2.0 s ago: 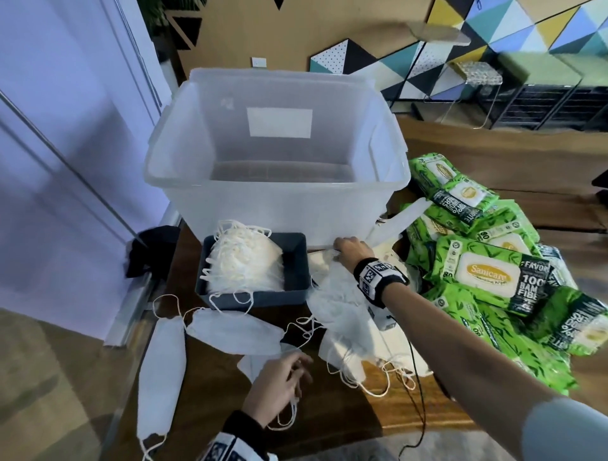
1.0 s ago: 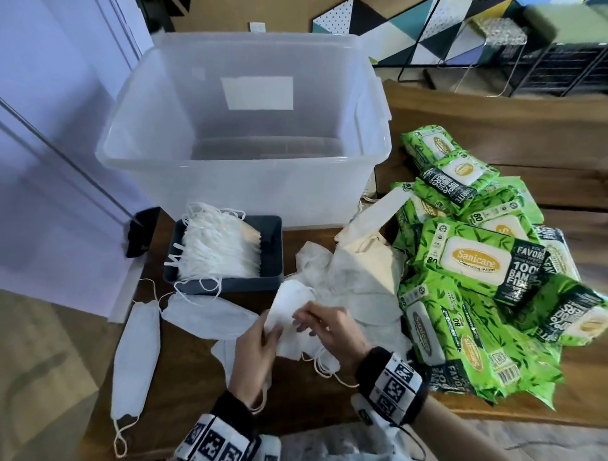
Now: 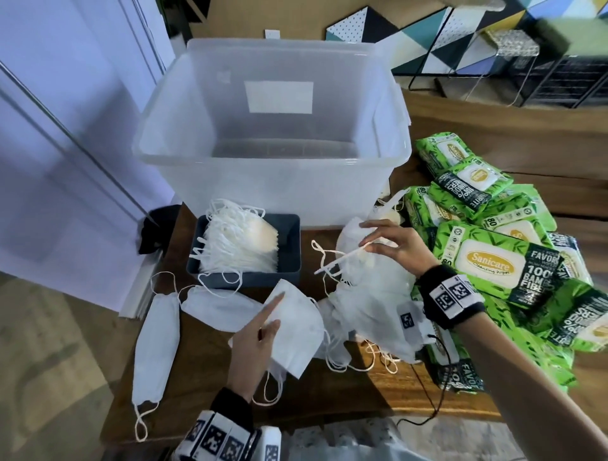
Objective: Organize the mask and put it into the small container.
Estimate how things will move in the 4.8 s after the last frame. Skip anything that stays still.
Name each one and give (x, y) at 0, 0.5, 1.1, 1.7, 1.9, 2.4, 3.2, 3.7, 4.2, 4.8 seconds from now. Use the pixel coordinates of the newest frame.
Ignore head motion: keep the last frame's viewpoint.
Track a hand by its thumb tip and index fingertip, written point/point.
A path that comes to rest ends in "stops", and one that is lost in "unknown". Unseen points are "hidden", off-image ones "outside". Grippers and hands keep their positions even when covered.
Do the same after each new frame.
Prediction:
white folded mask (grows into a stack): (295, 326) (315, 331) (310, 345) (269, 338) (268, 340) (282, 336) (237, 352) (244, 356) (249, 354) (241, 352)
white folded mask: (361, 249) (358, 276) (333, 311) (327, 301) (339, 320) (295, 326) hidden hidden hidden hidden
bunch of loose white masks: (375, 304) (375, 304) (375, 304) (375, 304) (375, 304) (375, 304) (358, 296) (359, 296) (348, 284) (357, 277)
left hand: (278, 320)/(280, 293) (303, 293)/(322, 313) (317, 328)/(315, 319) (259, 331)/(268, 324) (255, 336)/(267, 318) (269, 318)/(276, 302) (224, 341)/(224, 329) (231, 345)/(234, 336) (236, 344)/(240, 333) (228, 342)/(230, 330)
right hand: (364, 251)/(361, 246) (387, 255)/(387, 256) (350, 257)/(340, 254) (352, 285)/(349, 279) (354, 289)/(353, 287) (304, 287)/(304, 288) (352, 302)/(361, 289) (371, 297)/(410, 301) (350, 295)/(356, 294) (364, 297)/(367, 290)

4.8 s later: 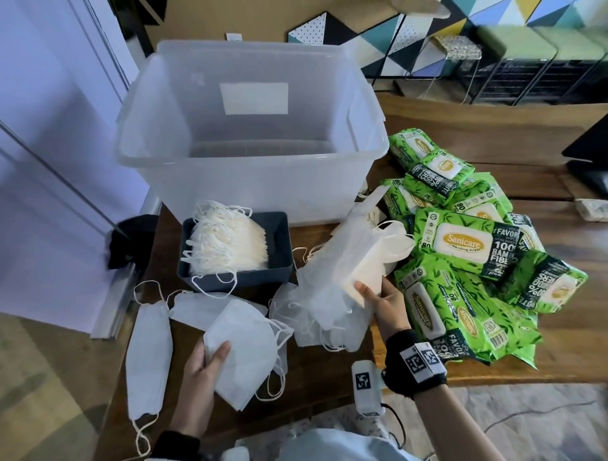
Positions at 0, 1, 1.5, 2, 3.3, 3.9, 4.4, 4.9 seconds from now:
white folded mask (grows into a stack): (242, 350) (216, 353) (217, 357) (231, 358) (202, 370) (167, 385) (169, 379) (165, 382)
bunch of loose white masks: (350, 264) (473, 230) (322, 303) (327, 300) (327, 300) (327, 300) (327, 300) (334, 295)
pair of long white masks: hidden hidden (366, 209) (362, 221) (421, 188) (445, 203) (312, 287) (328, 303)
left hand: (228, 342)/(229, 330) (202, 341)/(198, 328) (209, 344)/(203, 334) (229, 354)/(213, 369) (196, 360)/(190, 352) (156, 375)/(153, 368) (155, 365)/(154, 359) (152, 372)/(146, 377)
right hand: (356, 283)/(357, 277) (473, 255)/(487, 267) (317, 294)/(324, 297) (371, 251)/(389, 238) (420, 197)/(432, 188) (446, 205)/(462, 194) (352, 261)/(348, 259) (360, 324)/(339, 306)

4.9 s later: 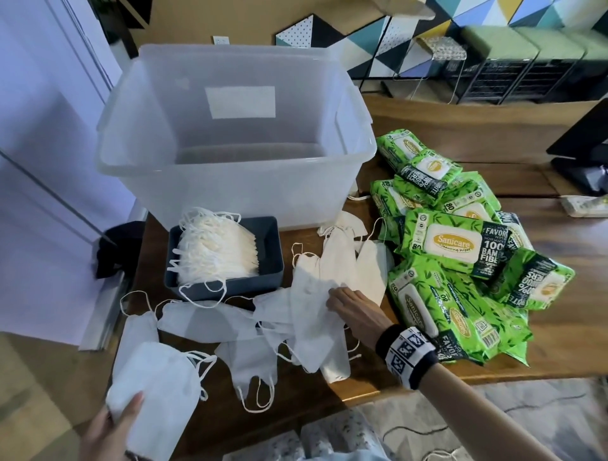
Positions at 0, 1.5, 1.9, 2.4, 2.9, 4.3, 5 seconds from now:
white folded mask (grows into a stack): (155, 397) (156, 396) (158, 398) (126, 410) (216, 369) (218, 262) (208, 264)
bunch of loose white masks: (328, 299) (379, 262) (344, 285) (342, 283) (332, 288) stops
left hand: (141, 388)/(135, 393) (141, 390)/(139, 381) (143, 389)/(141, 381) (112, 403)/(112, 391) (193, 368)/(201, 354) (186, 255)/(206, 246) (199, 242)/(214, 243)
right hand: (354, 328)/(332, 311) (402, 273)/(404, 270) (380, 287)/(368, 302) (370, 285)/(372, 292) (288, 356)/(295, 361) (244, 262)/(248, 264) (240, 272)/(237, 270)

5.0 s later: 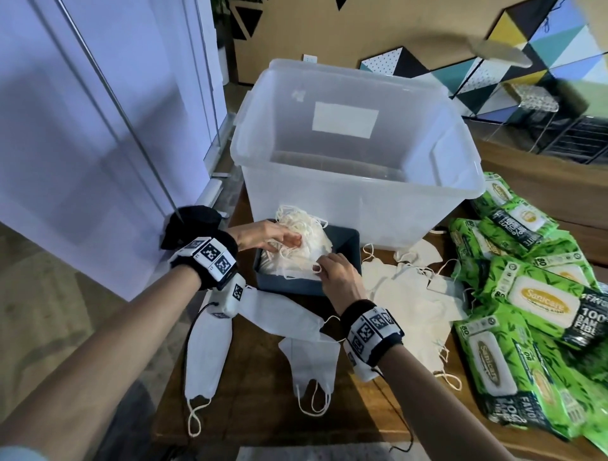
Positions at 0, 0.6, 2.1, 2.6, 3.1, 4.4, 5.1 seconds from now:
long white mask (grows into a stack): (207, 352) (217, 339) (186, 336) (290, 335) (297, 329) (348, 353) (408, 329)
long white mask: (280, 316) (280, 316) (278, 308) (293, 341) hidden hidden hidden
long white mask: hidden hidden hidden hidden (417, 337) (441, 331) (408, 324)
left hand: (296, 239)/(304, 243) (226, 289)/(223, 273) (190, 331)/(182, 334) (274, 320)/(283, 315) (292, 323)/(289, 308) (338, 328)/(323, 290) (393, 328)/(372, 292)
right hand: (319, 276)/(318, 273) (324, 277)/(321, 278) (305, 304)/(307, 300) (308, 356)/(310, 337) (406, 348)/(422, 352) (461, 355)/(464, 349) (406, 367)/(394, 347)

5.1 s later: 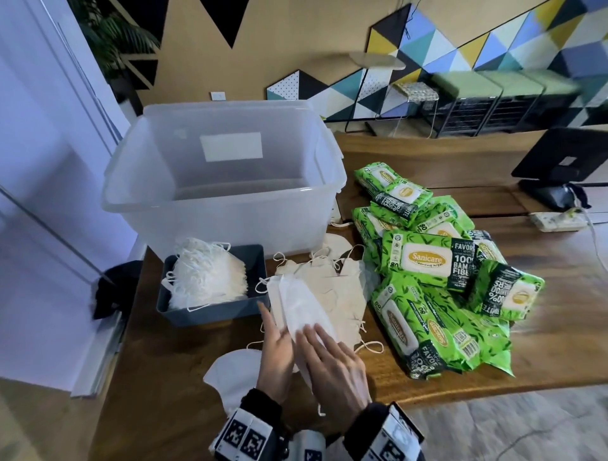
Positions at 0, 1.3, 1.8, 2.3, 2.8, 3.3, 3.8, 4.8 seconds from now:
long white mask (grows into a stack): (302, 318) (256, 334) (260, 335) (290, 317) (308, 299) (319, 303) (316, 306) (305, 278)
long white mask: hidden (341, 309) (352, 303) (385, 297) (330, 297) (328, 301) hidden hidden
left hand: (296, 322)/(274, 295) (250, 321)/(249, 309) (261, 320)/(264, 306) (294, 307)/(291, 289) (302, 277)/(313, 271) (321, 289)/(310, 271) (311, 289)/(308, 276) (305, 273)/(291, 261)
right hand: (303, 353)/(296, 339) (366, 318)/(368, 311) (371, 295)/(374, 281) (388, 265)/(395, 252) (329, 255)/(337, 248) (322, 252)/(331, 248) (318, 254)/(326, 245) (316, 298)/(321, 290)

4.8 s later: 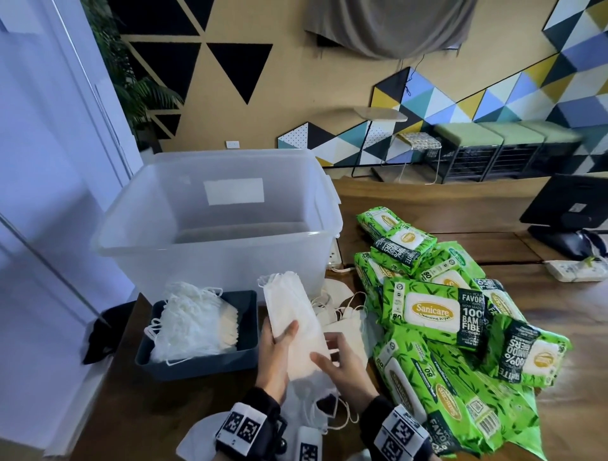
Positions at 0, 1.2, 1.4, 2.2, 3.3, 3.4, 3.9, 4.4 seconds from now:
long white mask (grows into a stack): (296, 328) (274, 361) (252, 359) (233, 383) (299, 387) (296, 386) (234, 411) (213, 402)
long white mask: hidden hidden (335, 350) (359, 335) (302, 384) (300, 383) hidden hidden
long white mask: hidden hidden hidden hidden hidden hidden (369, 332) (332, 295)
left hand: (297, 322)/(283, 308) (272, 346)/(272, 339) (249, 344)/(249, 336) (229, 365)/(229, 359) (277, 353)/(295, 354) (272, 350)/(293, 353) (232, 390)/(235, 382) (214, 383)/(212, 374)
right hand: (308, 353)/(314, 342) (283, 371)/(295, 347) (337, 352)/(343, 341) (363, 340)/(367, 340) (320, 363)/(308, 365) (318, 363)/(307, 365) (322, 362)/(301, 349) (328, 300)/(341, 295)

